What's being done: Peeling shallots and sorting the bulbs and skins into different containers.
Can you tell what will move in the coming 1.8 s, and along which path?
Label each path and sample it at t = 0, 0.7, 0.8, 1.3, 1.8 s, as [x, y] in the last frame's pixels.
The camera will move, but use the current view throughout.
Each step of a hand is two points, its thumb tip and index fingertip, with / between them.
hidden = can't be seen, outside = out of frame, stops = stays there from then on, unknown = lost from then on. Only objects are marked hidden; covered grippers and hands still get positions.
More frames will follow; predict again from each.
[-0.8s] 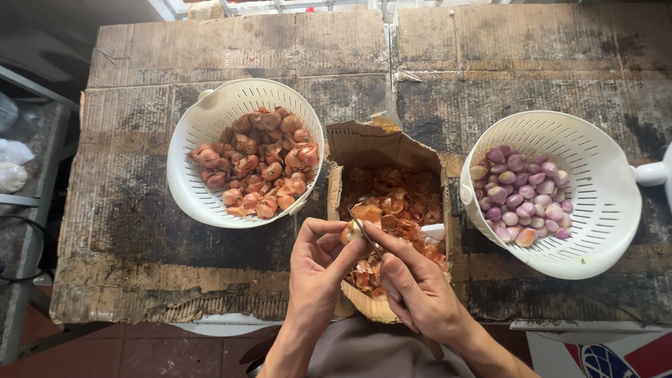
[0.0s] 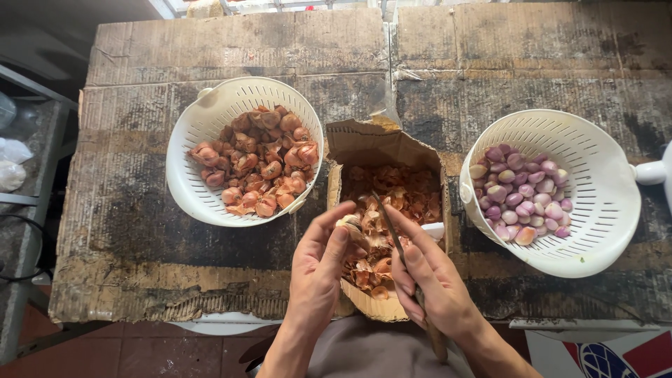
knife with wooden handle: [410, 273] [406, 255] [406, 255] [412, 246] [414, 267]
partly peeled shallot: [350, 227] [374, 240] [376, 237] [372, 243] [381, 243]
left hand: [344, 230]/[353, 206] [374, 251]/[379, 221] [376, 252]/[378, 219] [357, 244]/[379, 233] [362, 236]/[366, 246]
right hand: [408, 253]/[386, 207] [379, 255]/[375, 232] [382, 254]/[378, 236] [393, 237]/[387, 247] [392, 238]/[380, 264]

